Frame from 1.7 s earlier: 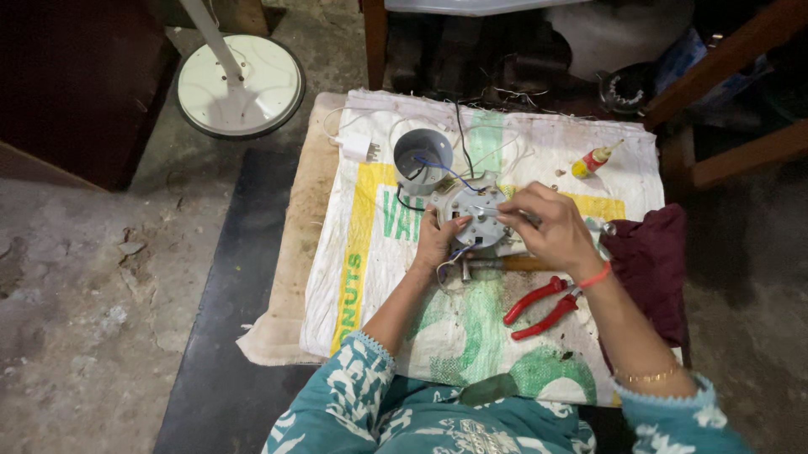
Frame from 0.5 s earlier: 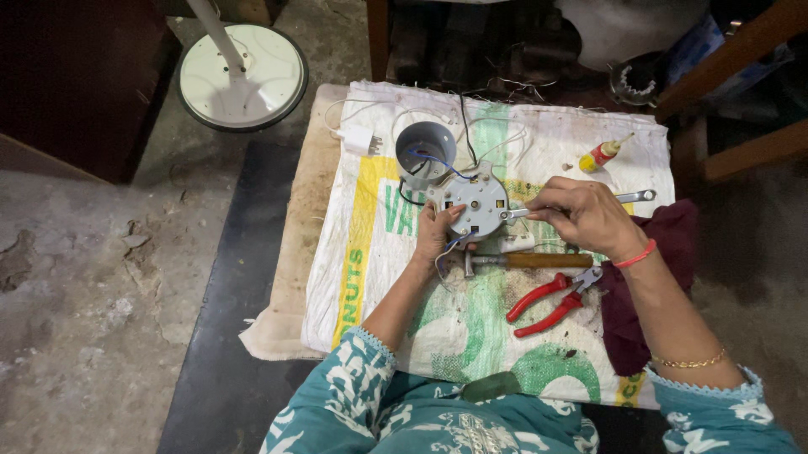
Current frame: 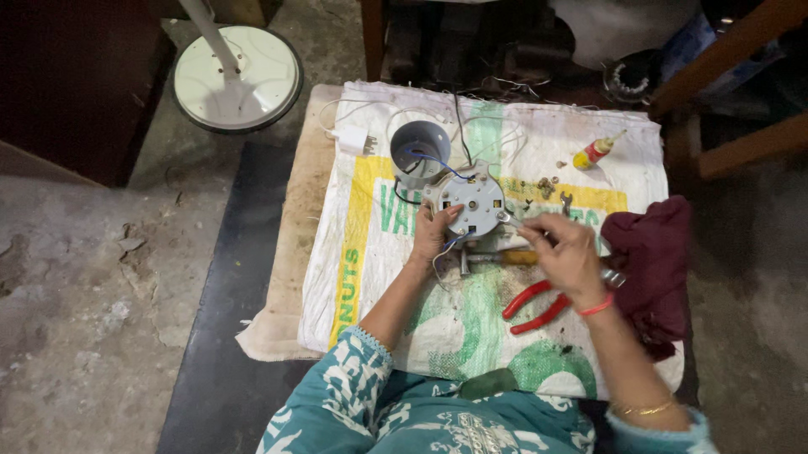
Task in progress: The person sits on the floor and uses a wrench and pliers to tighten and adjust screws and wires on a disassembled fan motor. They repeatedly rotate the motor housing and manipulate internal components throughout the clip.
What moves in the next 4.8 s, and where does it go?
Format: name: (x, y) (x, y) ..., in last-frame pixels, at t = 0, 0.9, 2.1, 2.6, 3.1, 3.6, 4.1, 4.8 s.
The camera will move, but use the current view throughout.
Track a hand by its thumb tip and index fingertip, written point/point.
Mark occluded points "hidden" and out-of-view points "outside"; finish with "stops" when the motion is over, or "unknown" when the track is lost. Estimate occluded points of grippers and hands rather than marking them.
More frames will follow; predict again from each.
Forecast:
gray round fan motor: (470, 207) (489, 206) (484, 202) (484, 204) (488, 203) (483, 202) stops
silver ring wrench: (559, 247) (560, 224) (533, 223) (547, 225) (554, 202) (535, 215) (488, 236) (530, 233)
left hand: (453, 209)/(454, 197) (479, 202)/(466, 188) (481, 203)/(469, 191) (481, 204)/(467, 187) (481, 201)/(467, 185) (482, 202)/(466, 185) (474, 204)/(459, 185) (477, 205)/(459, 186)
right hand: (525, 231)/(523, 228) (527, 207)/(528, 203) (505, 206)/(505, 198) (515, 202)/(515, 192) (515, 198)/(507, 184) (505, 194)/(501, 182) (482, 223)/(487, 210) (508, 214)/(510, 208)

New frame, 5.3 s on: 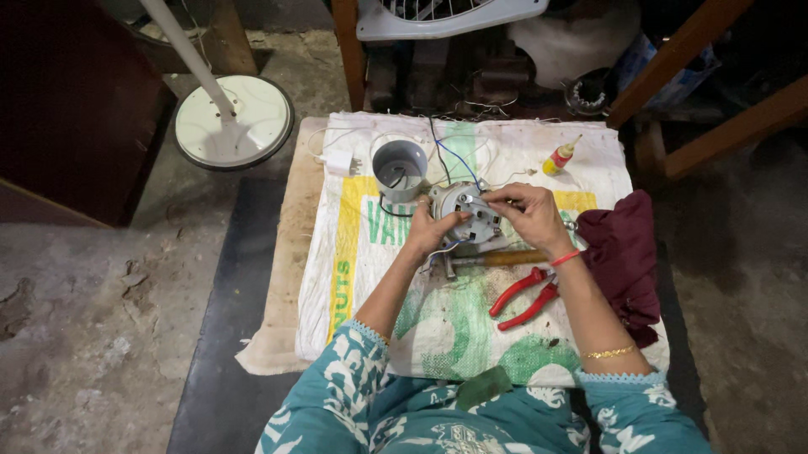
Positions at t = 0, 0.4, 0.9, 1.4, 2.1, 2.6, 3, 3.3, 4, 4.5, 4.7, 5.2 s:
gray round fan motor: (466, 214) (465, 212) (462, 213) (462, 212) (467, 216) (467, 215) (466, 216) (470, 217) (469, 217) (469, 219) (468, 218) (488, 226)
silver ring wrench: (520, 212) (518, 209) (474, 242) (465, 239) (546, 201) (545, 213) (528, 234) (554, 233) (553, 225) (540, 262) (516, 274) (484, 296)
left hand: (463, 215)/(444, 199) (461, 214)/(442, 199) (458, 218)/(442, 199) (455, 218)/(442, 200) (462, 221)/(445, 198) (461, 220)/(447, 199) (462, 221)/(445, 200) (466, 220)/(449, 204) (459, 221)/(448, 201) (463, 223)/(446, 206) (463, 221)/(445, 204) (482, 234)/(456, 204)
right hand: (492, 206)/(485, 197) (494, 201)/(481, 193) (468, 229)/(469, 221) (459, 234)/(464, 227) (518, 198)/(517, 193) (513, 203)/(512, 203) (503, 216)/(504, 215) (547, 221)/(546, 219) (527, 231)/(523, 226) (517, 249)/(516, 248) (506, 259)/(506, 263) (500, 274)/(493, 272)

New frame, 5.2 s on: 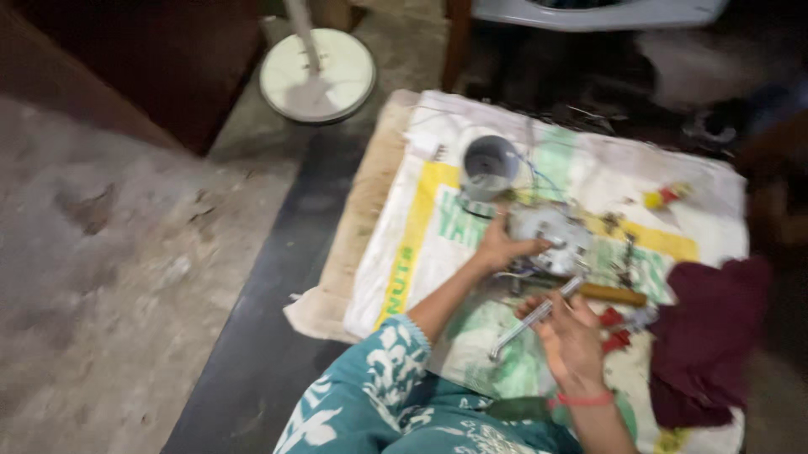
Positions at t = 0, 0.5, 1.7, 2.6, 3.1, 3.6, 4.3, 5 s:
gray round fan motor: (549, 240) (532, 230) (373, 219) (540, 235) (547, 237) (543, 234) (549, 234) (550, 230)
silver ring wrench: (535, 317) (596, 245) (414, 214) (632, 262) (629, 267) (620, 249) (616, 251) (568, 270)
left hand: (543, 247)/(517, 209) (523, 238)/(507, 206) (368, 230)/(360, 210) (534, 238)/(527, 209) (543, 242)/(535, 211) (537, 244)/(529, 207) (533, 252)/(531, 211) (533, 253)/(530, 209)
right hand: (558, 297)/(550, 293) (581, 233)/(586, 220) (380, 222)/(369, 204) (587, 250)/(585, 229) (591, 253)/(590, 233) (579, 243)/(571, 222) (579, 240)/(570, 220) (551, 262)/(559, 238)

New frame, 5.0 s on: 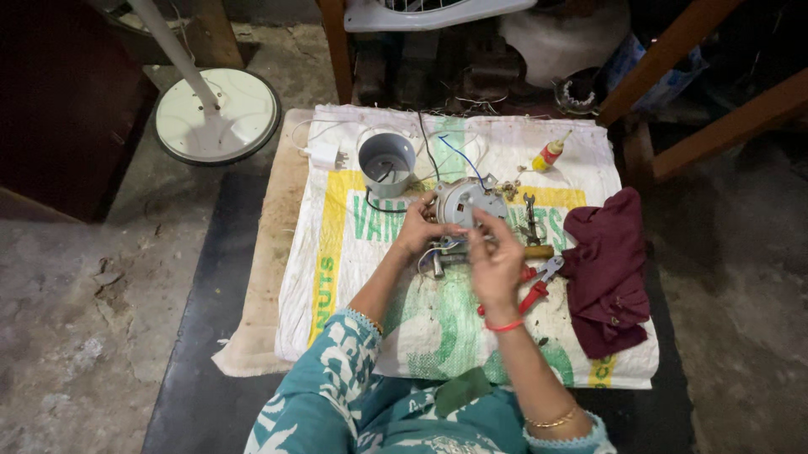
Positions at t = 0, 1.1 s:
right hand: (470, 235)/(474, 213) (478, 219)/(478, 206)

